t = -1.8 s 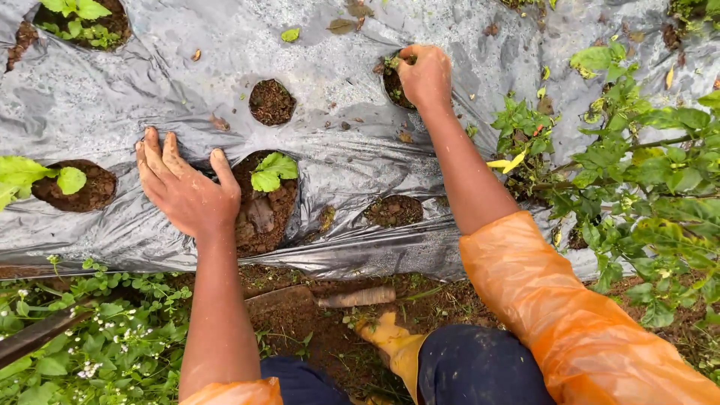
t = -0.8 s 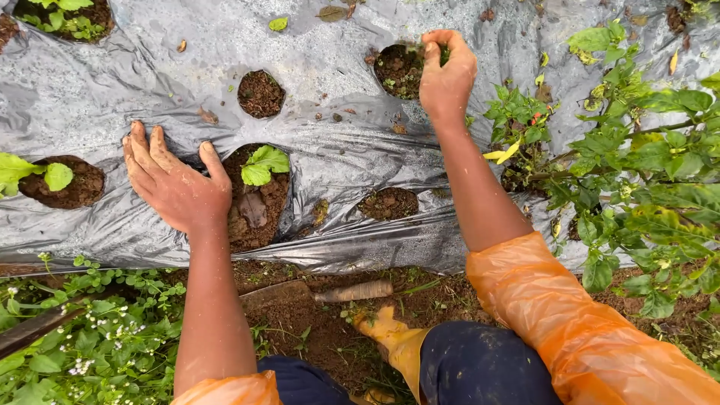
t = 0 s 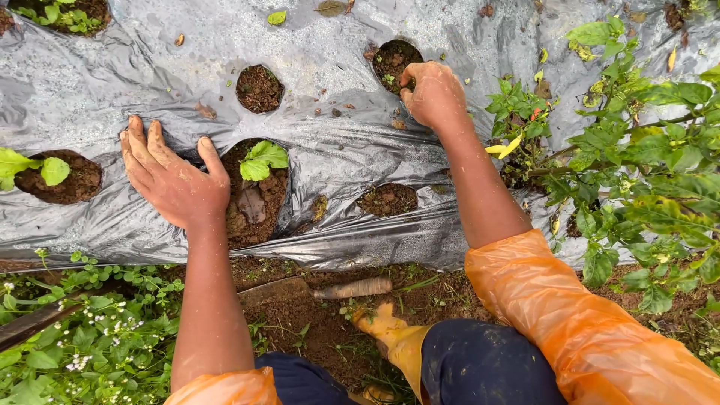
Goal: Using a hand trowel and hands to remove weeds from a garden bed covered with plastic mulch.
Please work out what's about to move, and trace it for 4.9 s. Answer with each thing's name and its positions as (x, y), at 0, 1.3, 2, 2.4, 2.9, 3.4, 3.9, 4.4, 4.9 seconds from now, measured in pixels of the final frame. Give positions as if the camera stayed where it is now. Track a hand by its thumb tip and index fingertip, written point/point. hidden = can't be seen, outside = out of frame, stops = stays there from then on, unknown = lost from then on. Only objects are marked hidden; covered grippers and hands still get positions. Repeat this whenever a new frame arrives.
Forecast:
small bunch of green weeds with soil: (408, 83) hidden (421, 42) outside outside outside outside stops
right hand: (405, 92)/(404, 88) (429, 71)/(411, 73) (417, 42)/(420, 44) outside outside outside (375, 2)/outside stops

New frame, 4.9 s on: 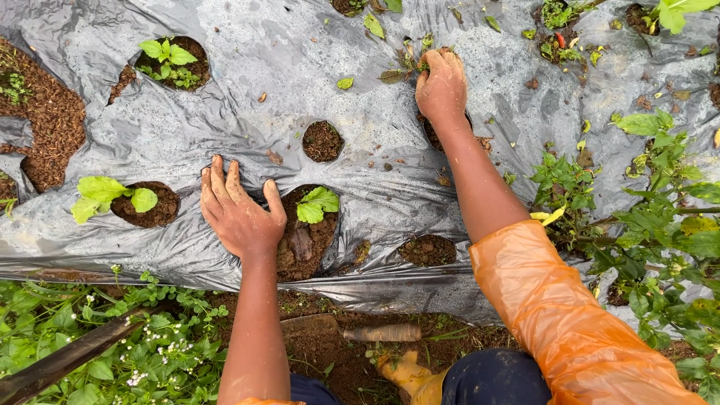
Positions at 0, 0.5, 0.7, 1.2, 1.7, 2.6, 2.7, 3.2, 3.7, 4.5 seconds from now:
small bunch of green weeds with soil: (421, 64) (421, 65) (421, 66) (421, 66) (442, 136) hidden hidden hidden (449, 137) (449, 137)
tuft of grassy weeds: hidden hidden hidden hidden hidden hidden hidden hidden (400, 26) (396, 77)
right hand: (427, 73)/(424, 63) (428, 74)/(423, 65) (427, 75)/(423, 65) (427, 74)/(423, 66) (438, 130)/(439, 103) outside unknown

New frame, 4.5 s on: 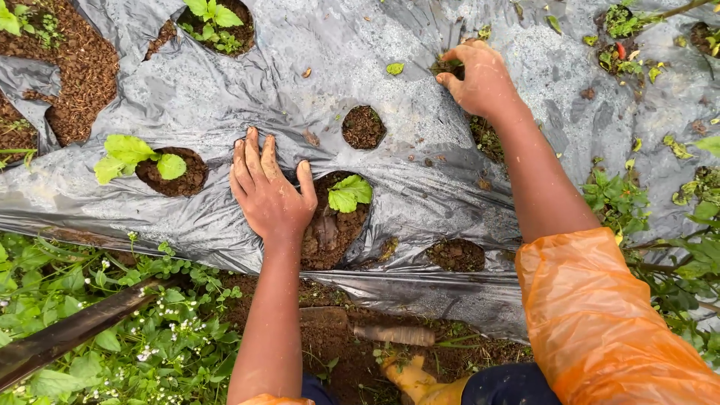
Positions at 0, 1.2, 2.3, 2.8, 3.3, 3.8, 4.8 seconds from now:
flat-bladed hand trowel with wooden handle: (349, 326) (349, 326) (349, 326) (349, 326) (344, 332) (312, 328) (300, 333)
tuft of grassy weeds: (449, 68) (503, 143) (503, 143) (503, 143) (503, 143) (503, 143) hidden
left hand: (301, 160)/(270, 138) (302, 162)/(270, 139) (278, 268)/(246, 248) (270, 302)/(246, 288) (273, 323)/(255, 302) (270, 357)/(257, 331) outside
right hand: (439, 76)/(444, 60) (478, 82)/(484, 69) (426, 160)/(430, 129) (369, 341)/(370, 326) (380, 355)/(378, 331) (339, 355)/(328, 329) (325, 359)/(319, 334)

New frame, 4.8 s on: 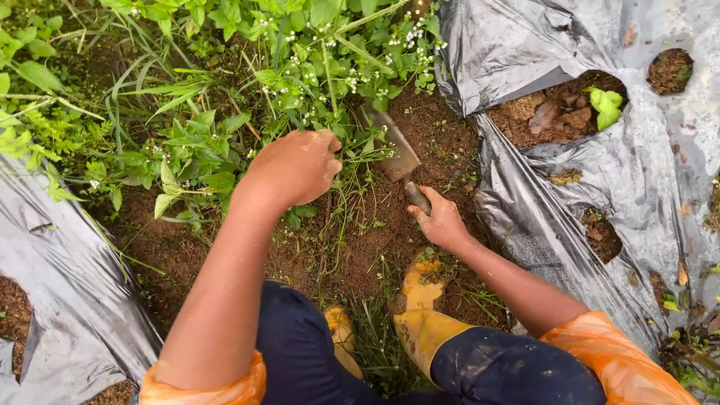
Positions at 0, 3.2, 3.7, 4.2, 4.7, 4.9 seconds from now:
flat-bladed hand trowel with wooden handle: (406, 175) (400, 163) (386, 182) (397, 184) (406, 183) (419, 192)
left hand: (326, 160)/(332, 149) outside (240, 255)/(236, 205) (303, 203)/(290, 170) (290, 201)/(274, 165) (283, 201)/(265, 168)
right hand: (410, 208)/(416, 191) (407, 201)/(406, 186) (396, 208)/(393, 198) (406, 220)/(405, 202) (415, 216)/(414, 199) (422, 224)/(424, 210)

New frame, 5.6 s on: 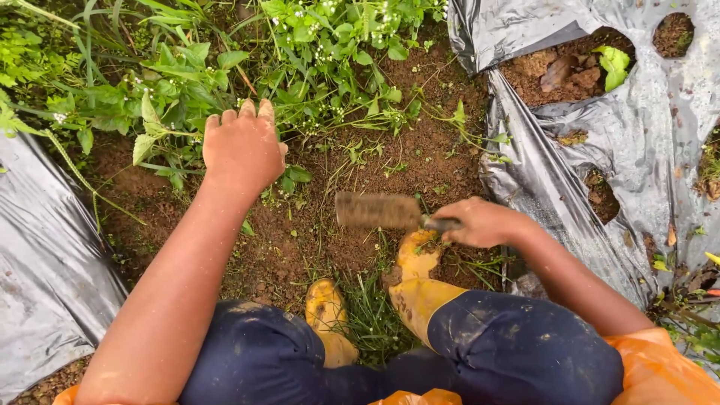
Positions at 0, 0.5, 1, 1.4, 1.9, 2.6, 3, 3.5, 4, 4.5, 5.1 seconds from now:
flat-bladed hand trowel with wooden handle: (416, 217) (428, 130) (426, 121) (408, 112) (397, 112) (385, 143) (377, 172) (414, 180) (456, 141) (430, 166) (433, 169)
left hand: (282, 144)/(261, 104) (285, 149)/(264, 108) (287, 152)/(265, 112) (288, 152)/(266, 112) (285, 151)/(262, 111) (280, 150)/(259, 111) (280, 150)/(259, 111) (282, 147)/(266, 126) (286, 137)/(270, 125) (298, 122)/(284, 95) (307, 119)/(296, 91)
right hand: (443, 235)/(432, 225) (426, 166)/(433, 146) (419, 153)/(426, 135) (404, 146)/(408, 127) (392, 147)/(392, 129) (394, 165)/(392, 148) (377, 188)/(380, 172) (427, 204)/(425, 186) (459, 171)/(463, 156) (449, 197)/(448, 177) (448, 203)/(441, 184)

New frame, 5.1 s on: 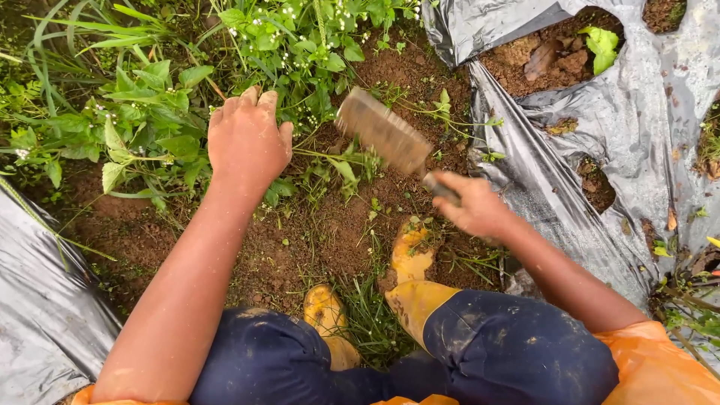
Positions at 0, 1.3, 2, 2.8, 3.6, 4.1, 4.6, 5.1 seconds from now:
flat-bladed hand trowel with wooden handle: (421, 168) (424, 141) (397, 119) (383, 173) stops
leafy green weed sprig: hidden hidden hidden hidden hidden hidden (371, 38) (375, 74)
left hand: (283, 129)/(270, 100) (272, 135)/(259, 109) (273, 136)/(259, 107) (278, 136)/(259, 103) (272, 137)/(253, 106) stops
right hand: (438, 203)/(430, 183) (432, 184)/(432, 162) (407, 148)/(408, 128) (395, 52)/(413, 9) (396, 62)/(383, 77) (429, 103)/(428, 104) (390, 42)/(387, 37) (411, 66)/(398, 68)

